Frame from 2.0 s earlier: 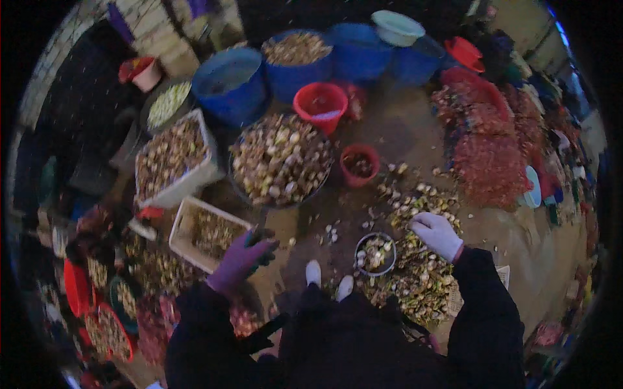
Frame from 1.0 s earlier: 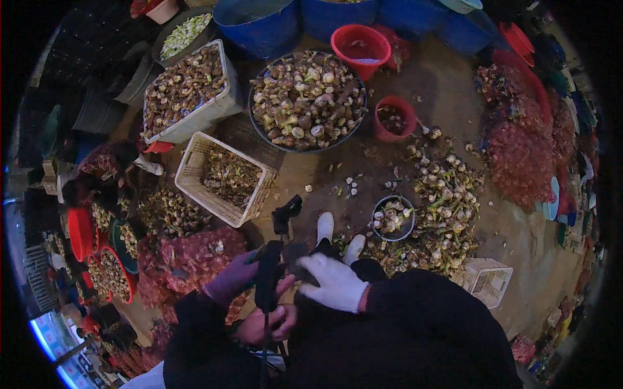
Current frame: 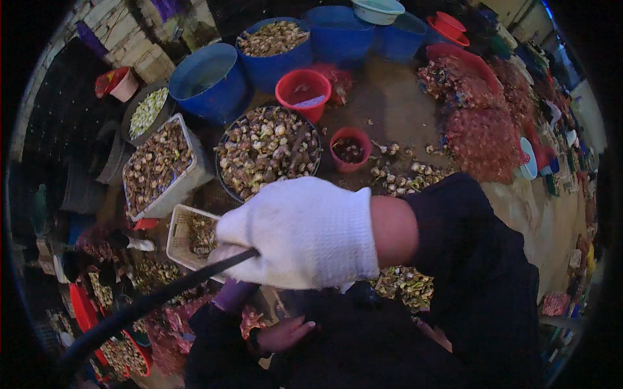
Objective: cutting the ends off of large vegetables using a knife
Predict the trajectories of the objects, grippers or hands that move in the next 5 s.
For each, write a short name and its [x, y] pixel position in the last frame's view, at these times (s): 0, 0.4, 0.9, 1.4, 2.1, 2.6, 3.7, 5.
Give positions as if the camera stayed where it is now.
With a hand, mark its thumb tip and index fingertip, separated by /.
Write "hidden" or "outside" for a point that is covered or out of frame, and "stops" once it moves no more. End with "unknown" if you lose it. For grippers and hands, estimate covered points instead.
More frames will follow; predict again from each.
black wrist camera with strap and cable: hidden hidden hidden hidden hidden hidden [413, 130] [376, 179]
left hand: [277, 267]/[276, 254] [329, 331]/[331, 322] [344, 325]/[351, 311] [373, 328]/[388, 318] [367, 238]/[355, 191] [395, 240]/[416, 200] [385, 159]/[386, 132] [342, 192]/[346, 173]
right hand: [239, 268]/[246, 252] [245, 315]/[252, 280] [249, 290]/[262, 269] [302, 259]/[314, 248] [368, 201]/[369, 193] [396, 203]/[391, 191] [470, 187]/[462, 152] [415, 230]/[417, 216]

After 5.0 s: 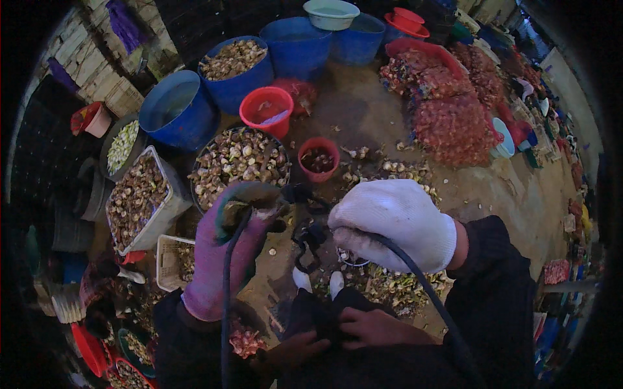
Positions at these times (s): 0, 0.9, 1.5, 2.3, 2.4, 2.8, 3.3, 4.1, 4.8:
black wrist camera with strap and cable: [300, 195] [275, 223] [259, 220] [258, 220] [257, 225] [253, 226] [252, 235] [257, 243] [254, 249]
black wrist camera with strap and cable: [311, 236] [355, 232] [349, 219] [344, 221] [341, 222] [338, 224] [329, 224] [339, 233] [328, 241]
left hand: [267, 213]/[272, 194] [247, 245]/[248, 223] [227, 241]/[228, 221] [222, 239]/[224, 219] [220, 240]/[222, 222] [221, 243]/[222, 224] [225, 252]/[226, 236] [225, 260]/[226, 243] [227, 267]/[227, 250]
right hand: [345, 239]/[343, 226] [386, 229]/[389, 216] [382, 218]/[386, 202] [380, 220]/[383, 205] [379, 221]/[381, 206] [372, 224]/[374, 209] [366, 225]/[369, 210] [373, 234]/[376, 217] [365, 240]/[365, 227]

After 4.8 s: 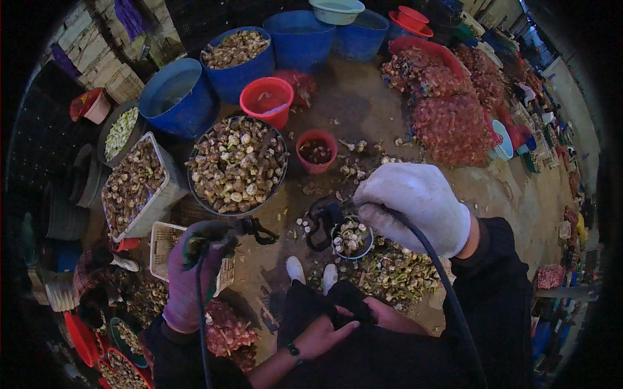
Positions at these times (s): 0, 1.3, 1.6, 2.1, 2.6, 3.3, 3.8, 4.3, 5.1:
black wrist camera with strap and cable: [250, 227] [257, 225] [256, 218] [254, 227] [256, 227] [245, 236] [251, 240] [269, 248] hidden
black wrist camera with strap and cable: [327, 215] [336, 214] [333, 204] [323, 214] [320, 213] [305, 225] [329, 231] [375, 241] [381, 244]
left hand: [221, 244]/[221, 227] [228, 243]/[229, 227] [228, 244]/[227, 227] [229, 246]/[227, 230] [229, 248]/[228, 231] [222, 258]/[221, 239] [229, 264]/[226, 243] [248, 280]/[247, 263] [276, 330]/[264, 318]
right hand: [366, 216]/[366, 202] [370, 217]/[372, 199] [361, 209]/[363, 192] [355, 211]/[354, 198] [356, 214]/[355, 201] [343, 228]/[343, 215] [367, 236]/[367, 222] [394, 253]/[398, 236] [415, 256]/[419, 245]

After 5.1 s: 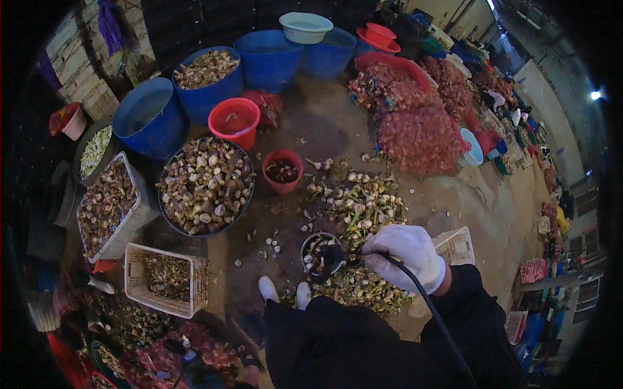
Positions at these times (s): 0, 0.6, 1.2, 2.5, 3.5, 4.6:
black wrist camera with strap and cable: [331, 255] [323, 273] [328, 259] [305, 285] [306, 303] hidden
left hand: [243, 345]/[232, 334] [239, 336]/[229, 326] [309, 265]/[314, 258] [310, 272]/[303, 249] [176, 349]/[173, 346] outside/[170, 387]
right hand: [367, 264]/[371, 253] [364, 274]/[365, 264] [373, 262]/[373, 254] [329, 297]/[330, 291] [314, 302]/[316, 299] [305, 316]/[307, 312]

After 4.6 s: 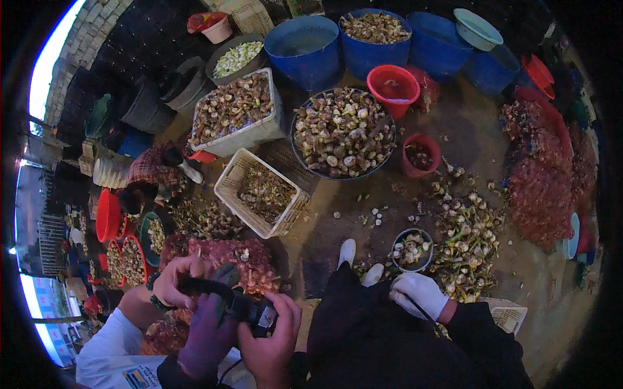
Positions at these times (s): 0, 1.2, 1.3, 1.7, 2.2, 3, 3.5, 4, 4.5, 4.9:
black wrist camera with strap and cable: [257, 314] hidden hidden hidden [230, 292] [216, 274] [231, 269] [260, 295] [297, 298] [327, 299]
left hand: [221, 308]/[228, 293] [211, 336]/[218, 319] [203, 333]/[207, 317] [207, 357]/[211, 340] [217, 302]/[236, 277] [201, 283]/[231, 263] [239, 218]/[230, 211] [281, 239]/[278, 225] [348, 260]/[353, 244] [397, 297]/[411, 279]
right hand: [394, 297]/[397, 294] [392, 299]/[395, 296] [395, 297]/[398, 294] [394, 297]/[399, 293] [399, 296]/[404, 294] [395, 302]/[399, 298] [400, 303]/[405, 299] [402, 311]/[395, 300] [475, 297]/[468, 294] [441, 323]/[438, 320]

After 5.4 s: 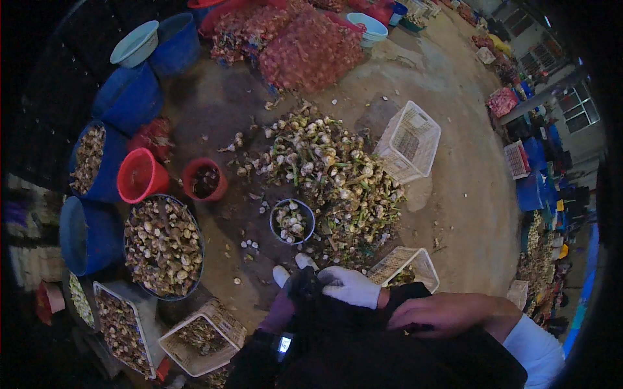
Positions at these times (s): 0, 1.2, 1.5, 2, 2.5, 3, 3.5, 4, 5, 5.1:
left hand: [312, 295]/[306, 269] [293, 319]/[286, 297] [286, 317]/[283, 295] [282, 315]/[282, 294] [281, 313]/[280, 292] [289, 313]/[289, 296] [289, 309]/[290, 292] [290, 309]/[291, 293] [282, 309]/[284, 293] [280, 307]/[281, 291]
right hand: [324, 291]/[318, 275] [401, 271]/[404, 270] [391, 278]/[392, 269] [450, 248]/[453, 252] [441, 246]/[434, 248] [465, 265]/[455, 261] [488, 271]/[483, 268] [468, 285]/[465, 283] [495, 224]/[489, 219] [474, 194]/[469, 188]

